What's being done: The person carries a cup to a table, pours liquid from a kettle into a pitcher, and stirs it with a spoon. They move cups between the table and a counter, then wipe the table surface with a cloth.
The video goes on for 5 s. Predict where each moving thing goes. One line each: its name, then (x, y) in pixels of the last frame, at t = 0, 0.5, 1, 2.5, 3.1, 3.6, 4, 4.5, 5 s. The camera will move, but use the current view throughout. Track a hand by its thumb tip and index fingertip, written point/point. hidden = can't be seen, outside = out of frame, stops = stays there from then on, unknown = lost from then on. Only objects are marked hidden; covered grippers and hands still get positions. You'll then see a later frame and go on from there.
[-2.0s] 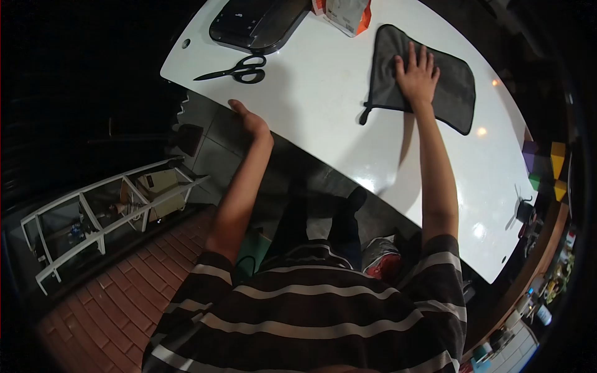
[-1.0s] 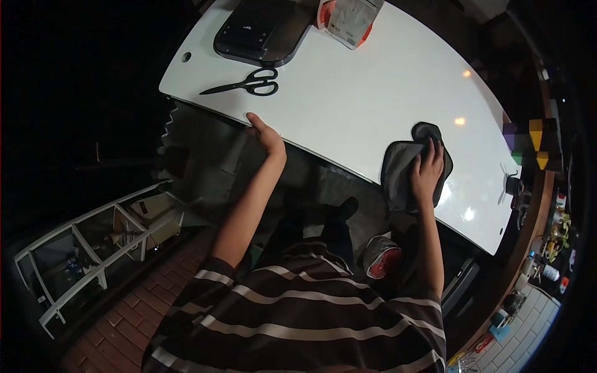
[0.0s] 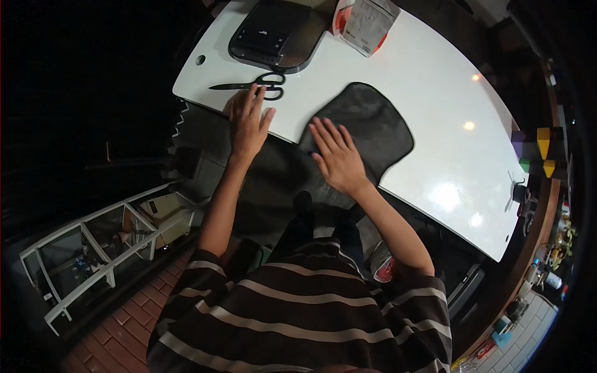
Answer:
dark gray cloth: (358, 138) (354, 123) (407, 163) (449, 170) (493, 224) (498, 245) (497, 245) (490, 236) (461, 216)
black scissors: (253, 86) (232, 79) stops
left hand: (274, 107)/(265, 85) (253, 92)/(240, 76) (253, 93)/(242, 77) (382, 135)/(369, 115) (413, 158)/(405, 139) (413, 157)/(404, 139) (418, 159)/(409, 141) (419, 165)/(415, 146) (360, 155)/(357, 163)
right hand: (315, 153)/(316, 122) (344, 100)/(357, 77) (392, 143)/(406, 124) (447, 150)/(459, 134) (498, 211)/(507, 203) (505, 237)/(513, 232) (504, 235)/(511, 231) (492, 220)/(502, 217) (449, 197)/(469, 191)

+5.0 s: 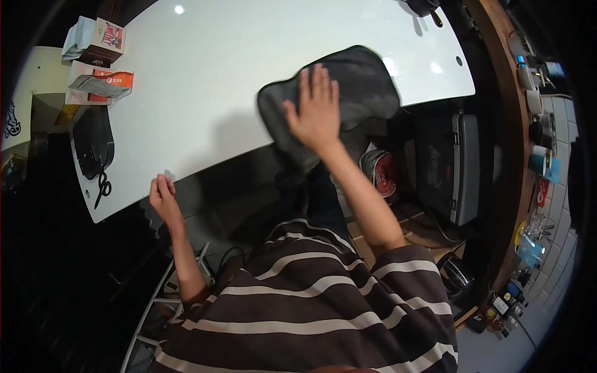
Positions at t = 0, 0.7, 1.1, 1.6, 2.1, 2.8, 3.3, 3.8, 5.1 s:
dark gray cloth: (328, 101) (318, 104) (430, 79) (446, 72) (449, 72) (427, 37) (327, 2) (335, 28) (219, 58)
black gooseneck kettle with wooden handle: (423, 6) (423, 6) (423, 6) (423, 6) (422, 1) (305, 8) (200, 59) (164, 69) (156, 107)
left hand: (157, 174)/(169, 176) (193, 168)/(197, 166) (219, 151)/(215, 159) (366, 33)/(361, 38) (434, 12)/(433, 19) (312, 19)/(314, 30) (203, 76)/(210, 85) (164, 87)/(171, 93) (159, 132)/(169, 133)
right hand: (286, 100)/(308, 68) (292, 105)/(298, 72) (420, 72)/(429, 52) (437, 62)/(445, 46) (439, 60)/(447, 46) (411, 13)/(421, 3) outside (318, 22)/outside (213, 89)/(193, 68)

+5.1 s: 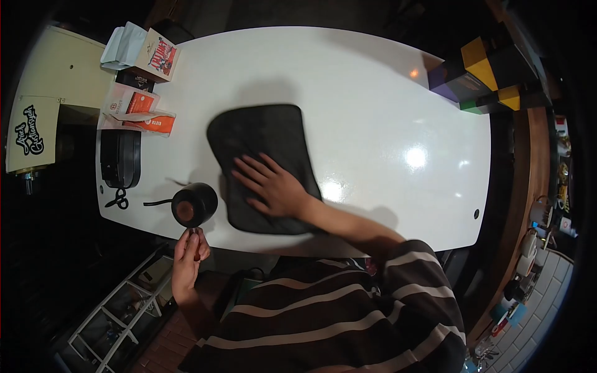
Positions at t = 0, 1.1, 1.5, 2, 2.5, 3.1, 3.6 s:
dark gray cloth: (264, 168) (220, 84) (310, 183) (427, 235) (433, 229) (444, 222) (471, 190)
black gooseneck kettle with wooden handle: (194, 205) (184, 228) (209, 200) (361, 164) (409, 183) (402, 172) (405, 174)
left hand: (193, 231)/(202, 233) (190, 253)/(197, 254) (206, 226)/(215, 230) (348, 183)/(341, 192) (400, 197)/(393, 206) (394, 186)/(388, 197) (353, 223)/(338, 217)
right hand: (249, 199)/(237, 168) (194, 100)/(189, 77) (290, 208)/(284, 178) (418, 234)/(437, 221) (435, 211)/(450, 199) (441, 211)/(459, 198) (477, 172)/(491, 167)

